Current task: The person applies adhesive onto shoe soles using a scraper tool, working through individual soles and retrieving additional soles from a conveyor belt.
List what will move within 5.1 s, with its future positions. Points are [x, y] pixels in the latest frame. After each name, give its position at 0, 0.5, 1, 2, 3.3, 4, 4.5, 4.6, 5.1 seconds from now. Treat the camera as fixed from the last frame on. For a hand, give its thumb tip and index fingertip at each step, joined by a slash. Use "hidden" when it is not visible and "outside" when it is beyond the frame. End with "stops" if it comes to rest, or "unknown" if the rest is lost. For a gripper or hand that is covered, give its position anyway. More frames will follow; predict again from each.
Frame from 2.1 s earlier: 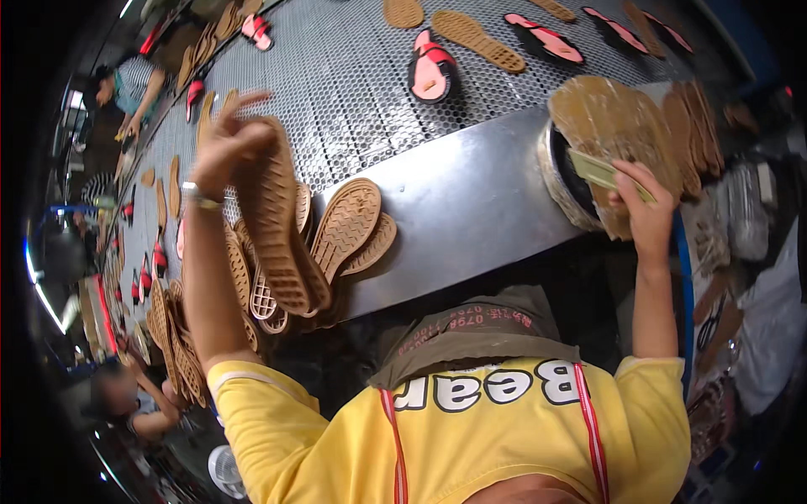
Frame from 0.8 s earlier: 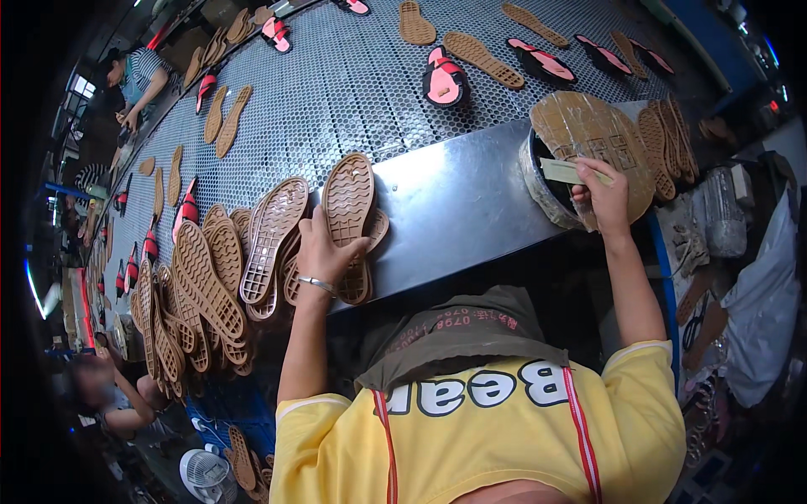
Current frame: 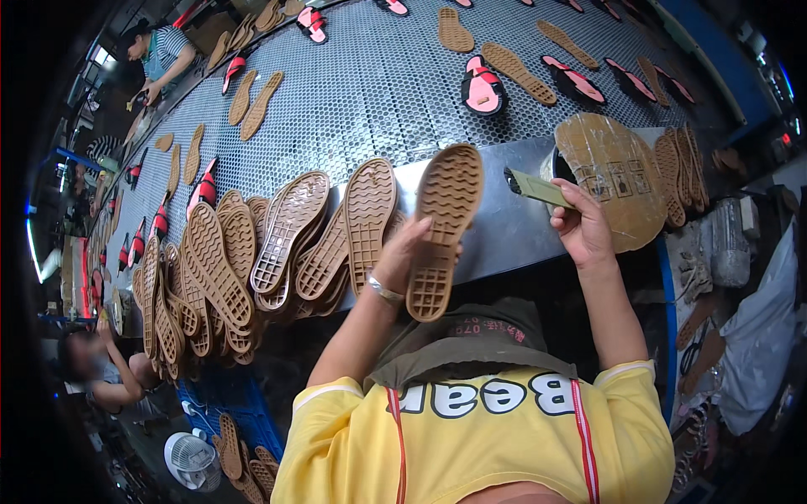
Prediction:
pale green scraper brush: [540, 189] [534, 190] [489, 209] [438, 276] [497, 189] [499, 188] [473, 280] [475, 271] [477, 172]
brown rubber shoe sole: [443, 231] [458, 241] [452, 234] [445, 198] [437, 249] [437, 237] [430, 200] [429, 198] [445, 224]
left hand: [429, 219]/[448, 204] [429, 228]/[463, 223] [429, 207]/[462, 212] [425, 158]/[465, 169] [405, 207]/[462, 213] [405, 207]/[453, 201] [396, 169]/[443, 165] [393, 169]/[442, 164] [410, 192]/[458, 191]
right hand: [568, 187]/[554, 181] [552, 184]/[542, 178] [506, 205]/[495, 196] [453, 279]/[442, 267] [512, 196]/[501, 183] [507, 184]/[505, 180] [482, 271]/[476, 266] [486, 273]/[478, 265] [501, 191]/[492, 177]

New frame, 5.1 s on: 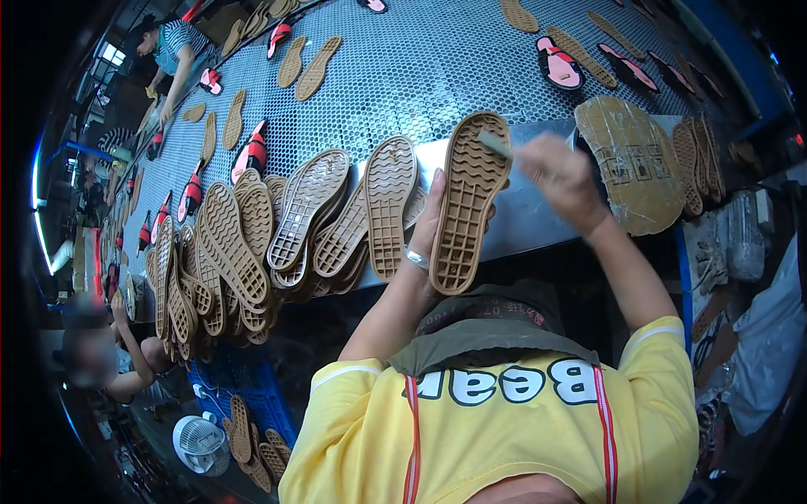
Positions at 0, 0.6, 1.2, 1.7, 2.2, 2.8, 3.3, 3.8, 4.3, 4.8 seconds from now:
pale green scraper brush: [502, 147] [522, 138] [538, 132] [469, 239] [531, 197] [501, 198] [495, 188] [495, 194] [494, 196] [504, 208]
brown rubber shoe sole: [468, 202] [472, 198] [473, 207] [470, 191] [483, 118] [518, 71] stops
brown rubber shoe sole: [388, 205] [388, 205] [388, 205] [388, 205] [388, 205] [431, 175] [432, 185] [438, 199] [415, 185] [432, 182]
left hand: [433, 167]/[481, 168] [434, 171]/[480, 177] [427, 172]/[485, 177] [432, 159]/[487, 167] [443, 86]/[479, 98] [399, 200]/[380, 167] [400, 212]/[380, 165] [397, 232]/[379, 173] [379, 222]/[361, 169] [369, 191]/[355, 171]
right hand: [526, 166]/[517, 152] [541, 156]/[538, 145] [551, 136]/[545, 125] [499, 245]/[490, 232] [538, 217]/[537, 201] [525, 191]/[510, 187] [523, 182]/[506, 178] [524, 187]/[507, 183] [519, 191]/[502, 185] [538, 200]/[516, 194]

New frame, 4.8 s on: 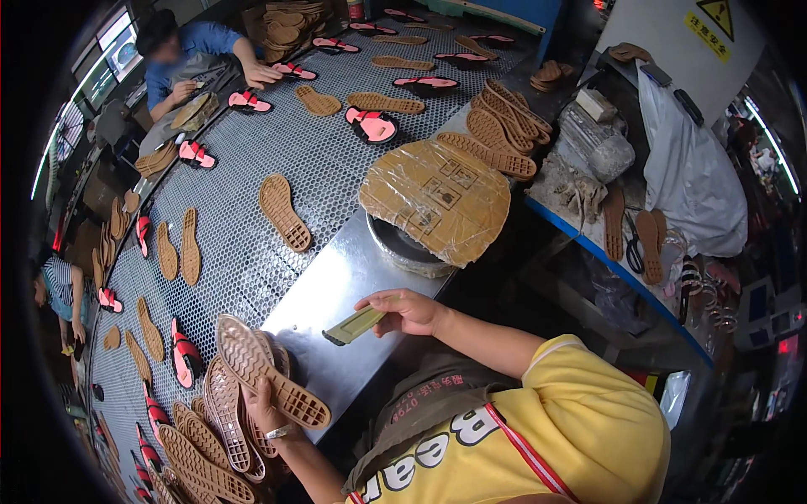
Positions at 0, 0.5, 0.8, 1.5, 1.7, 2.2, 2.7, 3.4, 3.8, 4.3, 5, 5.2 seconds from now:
pale green scraper brush: [356, 325] [414, 275] [426, 228] [411, 239] [387, 265] [359, 277] [342, 332] [339, 387] [329, 394] [350, 291] [421, 240] [398, 258]
brown rubber shoe sole: [269, 374] [290, 374] [287, 372] [294, 377] [293, 380] [282, 396] [270, 405] [266, 387] [265, 394] [268, 406] [261, 402] [262, 411]
left hand: [260, 378]/[242, 366] [270, 375]/[300, 348] [297, 366]/[321, 339] [319, 347]/[346, 324] [325, 344]/[352, 321] [332, 359]/[344, 324] [300, 337]/[329, 319] [284, 306]/[313, 289] [281, 304]/[314, 284] [286, 314]/[332, 305] [285, 341]/[319, 315] [293, 347]/[331, 321]
right hand: [376, 299]/[358, 306] [435, 261]/[423, 255] [434, 222]/[427, 215] [425, 222]/[416, 221] [403, 244]/[392, 244] [368, 264]/[359, 262] [349, 325]/[338, 322] [351, 384]/[337, 379] [356, 392]/[341, 395] [371, 287]/[359, 290] [424, 230]/[416, 225] [408, 242]/[399, 241]

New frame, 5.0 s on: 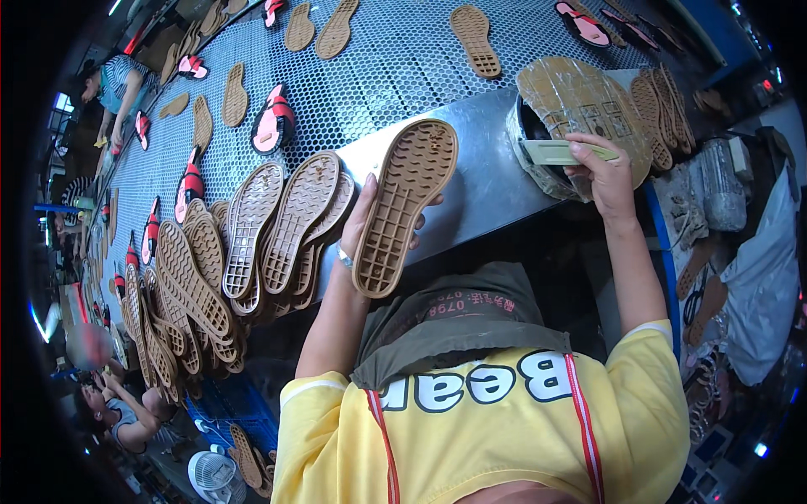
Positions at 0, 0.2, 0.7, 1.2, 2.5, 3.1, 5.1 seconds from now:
pale green scraper brush: [564, 152] [538, 154] [453, 168] [474, 155] [430, 130] [385, 288] [479, 158]
brown rubber shoe sole: [402, 205] [411, 213] [407, 238] [402, 224] [403, 203] [392, 186] [286, 127]
left hand: [366, 173]/[418, 165] [372, 184]/[428, 177] [363, 213]/[425, 210] [351, 208]/[415, 192] [357, 185]/[415, 173] [340, 174]/[398, 151] [246, 132]/[271, 114]
right hand: [573, 145]/[566, 137] [559, 145]/[548, 139] [471, 176]/[457, 163] [482, 152]/[480, 146] [449, 148]/[443, 130] [415, 287]/[401, 280] [499, 147]/[490, 142]

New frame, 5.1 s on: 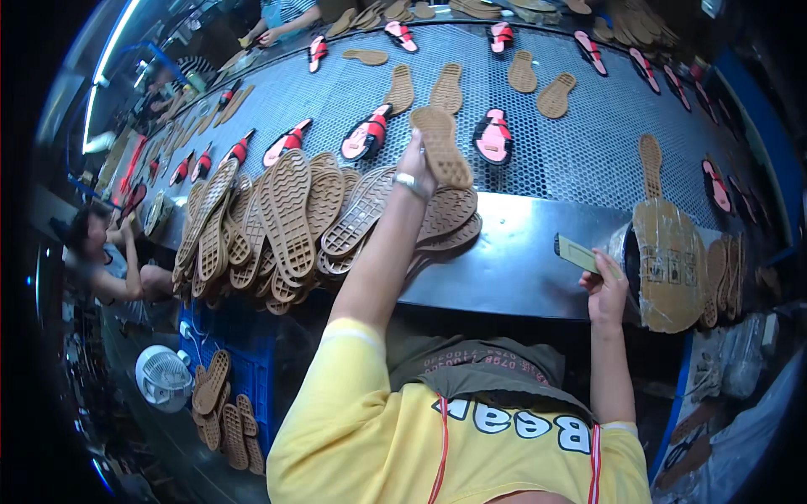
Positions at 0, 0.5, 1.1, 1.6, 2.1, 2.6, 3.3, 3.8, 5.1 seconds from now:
pale green scraper brush: [580, 255] [570, 253] [557, 273] [557, 291] [537, 251] [517, 253] [530, 245] [527, 259] [505, 251]
brown rubber shoe sole: [366, 57] [366, 57] [366, 57] [385, 28] [314, 25] [321, 222] [370, 218] [411, 219] [482, 231]
left hand: [412, 128]/[437, 128] [391, 143]/[382, 129] [383, 86]/[377, 72] [371, 75]/[365, 77] [330, 75]/[321, 72] [383, 189]/[377, 172] [424, 224]/[427, 216] [420, 231]/[424, 231] [404, 224]/[407, 217]
right hand: [599, 253]/[593, 246] [591, 252]/[582, 245] [578, 273]/[568, 268] [570, 281]/[559, 292] [558, 255]/[549, 248] [537, 252]/[529, 247] [548, 246]/[542, 241] [546, 257]/[538, 254] [530, 251]/[521, 246]

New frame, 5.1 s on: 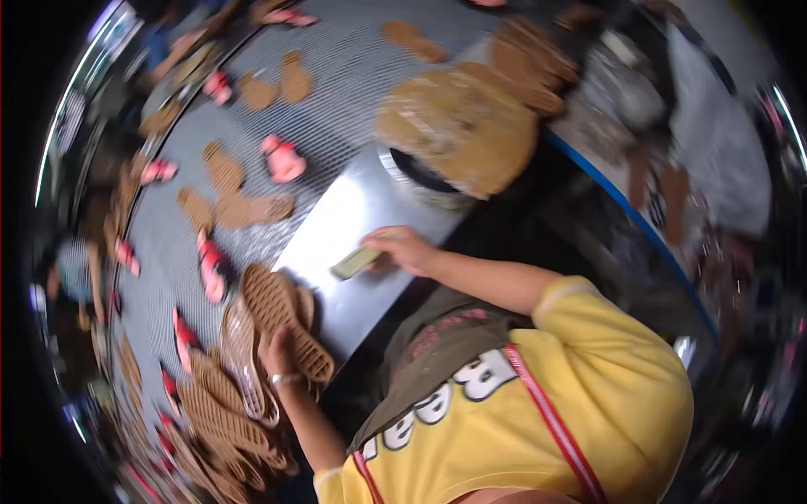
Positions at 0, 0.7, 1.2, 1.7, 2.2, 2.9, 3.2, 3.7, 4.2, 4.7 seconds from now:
pale green scraper brush: [357, 261] [378, 244] [465, 160] [474, 149] [448, 164] [383, 201] [366, 247] [361, 301] [362, 329] [381, 204]
brown rubber shoe sole: [285, 323] [276, 318] [337, 286] [357, 283] [377, 268] [365, 279] [352, 272] [329, 257] [329, 264] [344, 285]
left hand: [281, 327]/[278, 317] [256, 327]/[274, 305] [305, 299]/[332, 267] [324, 287]/[357, 259] [341, 266]/[386, 240] [344, 266]/[373, 246] [320, 260]/[359, 242] [302, 235]/[335, 216] [304, 230]/[337, 210] [313, 244]/[364, 235]
right hand: [372, 240]/[364, 243] [384, 231]/[374, 235] [473, 165]/[467, 151] [479, 143]/[474, 137] [465, 145]/[456, 145] [393, 186]/[384, 184] [376, 236]/[366, 234] [371, 294]/[363, 291] [385, 320]/[368, 323] [409, 201]/[393, 205]

